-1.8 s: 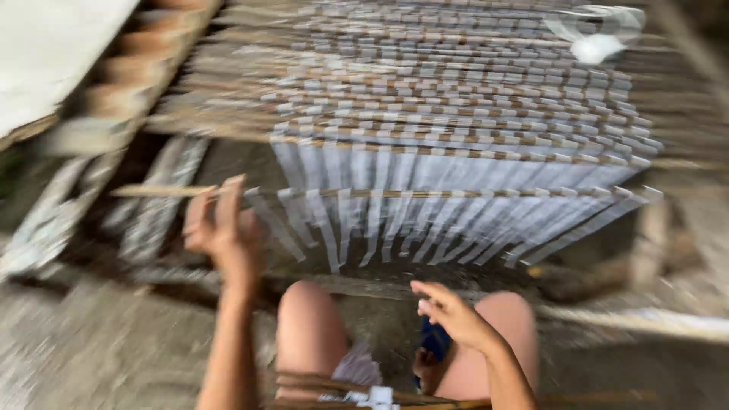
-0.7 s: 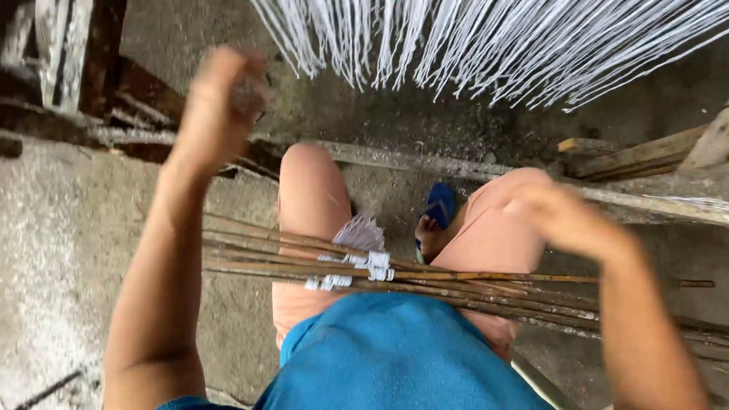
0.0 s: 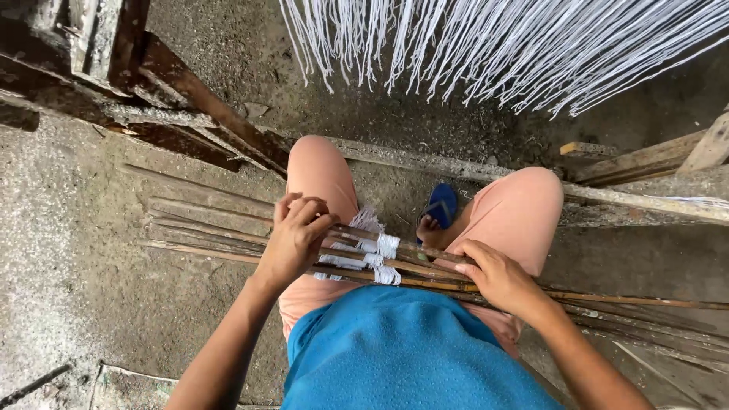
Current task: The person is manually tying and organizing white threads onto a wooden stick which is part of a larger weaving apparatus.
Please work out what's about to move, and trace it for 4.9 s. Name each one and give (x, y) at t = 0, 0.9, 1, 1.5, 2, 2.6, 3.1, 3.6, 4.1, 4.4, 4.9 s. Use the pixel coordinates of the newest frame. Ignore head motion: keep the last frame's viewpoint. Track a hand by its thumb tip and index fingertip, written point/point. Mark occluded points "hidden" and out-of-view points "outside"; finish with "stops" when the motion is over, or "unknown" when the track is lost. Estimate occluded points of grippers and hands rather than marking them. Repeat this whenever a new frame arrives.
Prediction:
long brown wooden stick: (427, 252) outside (511, 16) (480, 15) (491, 2) (479, 30) (478, 23) stops
bunch of white thread loops: (386, 244) (461, 10) (423, 51) (379, 39) (398, 30) (394, 50) (391, 49) (370, 42) stops
left hand: (330, 232)/(335, 223) outside outside outside/(382, 30) (416, 39)/(403, 34) (399, 50)/(398, 50) (402, 52)/(398, 57) (370, 33)/(379, 40) (371, 50)/(375, 53) (372, 44)/(375, 44) (371, 43)/(379, 52)
right hand: (458, 269)/(457, 261) (688, 39)/outside (608, 45)/(574, 6) (574, 30)/(567, 10) (623, 15)/outside (411, 34)/(408, 21) (406, 43)/(404, 39) (424, 58)/(421, 39) (388, 46)/(391, 36) (411, 25)/(408, 19) (429, 32)/(424, 17)

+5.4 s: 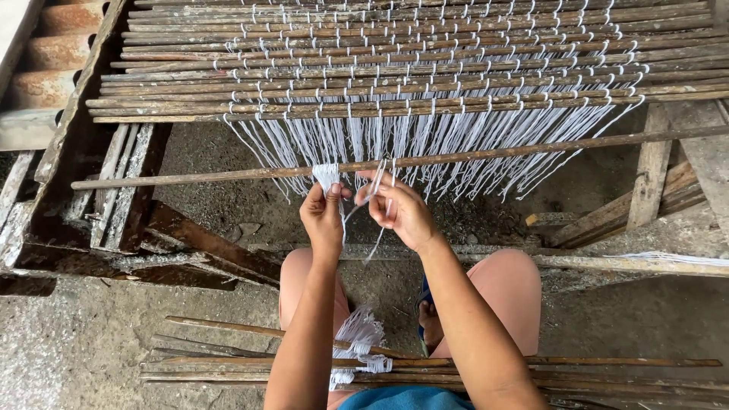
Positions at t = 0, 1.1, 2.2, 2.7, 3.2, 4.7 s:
bunch of white thread loops: (328, 184) (308, 167) (310, 166) (327, 161) (322, 167) (307, 170)
left hand: (337, 181)/(344, 187) (318, 170)/(320, 174) (325, 175)/(327, 176) (328, 164)/(331, 165) (322, 169)/(329, 174) (313, 178)/(323, 184)
right hand: (378, 188)/(360, 172) (529, 153)/(524, 165) (612, 146)/(605, 152) (401, 238)/(404, 246) (343, 159)/(343, 161) (477, 151)/(468, 160)

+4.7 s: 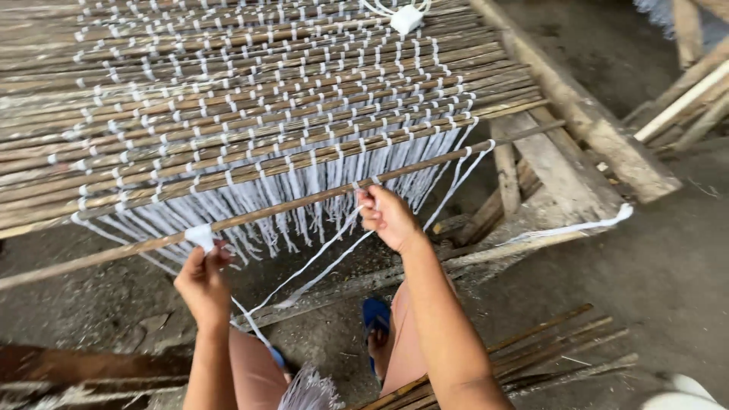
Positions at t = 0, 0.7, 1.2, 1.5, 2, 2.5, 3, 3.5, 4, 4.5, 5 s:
right hand: (368, 184)/(363, 194) (434, 161)/(427, 174) (354, 270)/(356, 286) (263, 249)/(258, 251) (232, 235)/(232, 232) (233, 226)/(235, 223) (243, 220)/(243, 216) (292, 209)/(289, 207) (397, 181)/(391, 193) (365, 242)/(364, 263) (250, 246)/(251, 246)

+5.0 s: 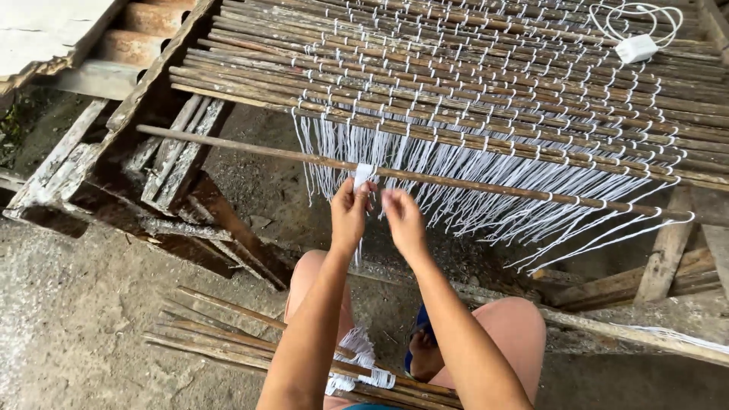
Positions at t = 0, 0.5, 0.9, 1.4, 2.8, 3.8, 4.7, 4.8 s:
bunch of white thread loops: (362, 180) (359, 181) (358, 182) (357, 183) (343, 182) (347, 190) (350, 196) (349, 195)
left hand: (365, 184)/(371, 188) (357, 185)/(365, 187) (355, 182)/(362, 189) (360, 182)/(363, 183) (353, 185)/(361, 187) (342, 195)/(351, 196) (344, 205)/(351, 213) (346, 206)/(352, 214)
right hand: (383, 200)/(382, 201) (353, 186)/(361, 181) (408, 183)/(411, 179) (379, 181)/(379, 178) (418, 266)/(420, 276) (359, 186)/(362, 188) (369, 200)/(367, 198) (377, 198)/(375, 197)

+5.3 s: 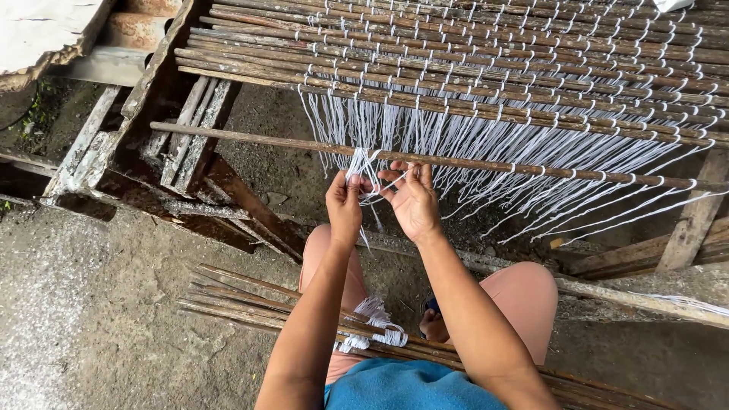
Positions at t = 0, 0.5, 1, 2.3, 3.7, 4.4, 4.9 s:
bunch of white thread loops: (361, 170) (362, 170) (364, 171) (365, 174) (371, 188) (353, 176) (350, 169)
left hand: (353, 174)/(362, 183) (360, 179)/(369, 186) (369, 181)/(372, 181) (395, 191)/(391, 190) (402, 213)/(399, 212) (368, 189)/(376, 196) (365, 163)/(376, 170)
right hand: (414, 165)/(409, 166) (372, 163)/(373, 163) (397, 157)/(389, 163) (419, 169)/(409, 174) (389, 224)/(392, 226) (410, 198)/(412, 172) (420, 175)/(406, 175)

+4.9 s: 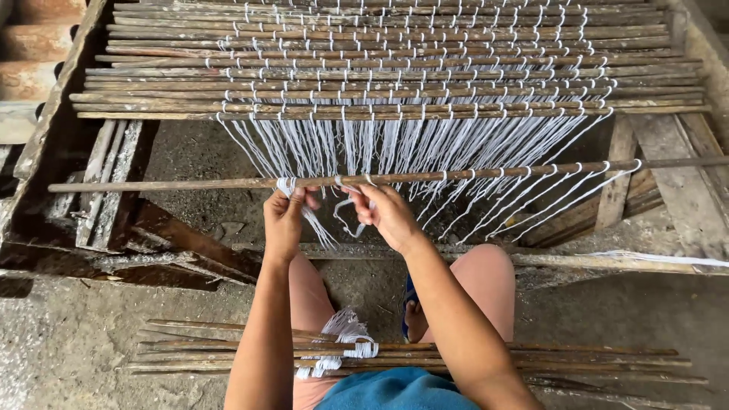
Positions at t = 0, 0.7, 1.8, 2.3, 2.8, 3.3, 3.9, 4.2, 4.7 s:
bunch of white thread loops: (288, 191) (287, 191) (289, 188) (294, 192) (279, 188) (271, 187) stops
left hand: (302, 183)/(317, 188) (296, 191)/(311, 204) (286, 197)/(291, 193) (293, 205)/(297, 203) (271, 192)/(275, 195) (270, 188)/(273, 191) (278, 194)/(285, 197) (270, 202)/(278, 199) (258, 200)/(263, 198)
right hand: (362, 185)/(348, 187) (397, 194)/(373, 213) (362, 254)/(382, 237) (304, 204)/(306, 194) (315, 196)/(316, 187) (336, 183)/(328, 185) (333, 213)/(324, 225) (354, 302)/(377, 291) (284, 199)/(276, 199)

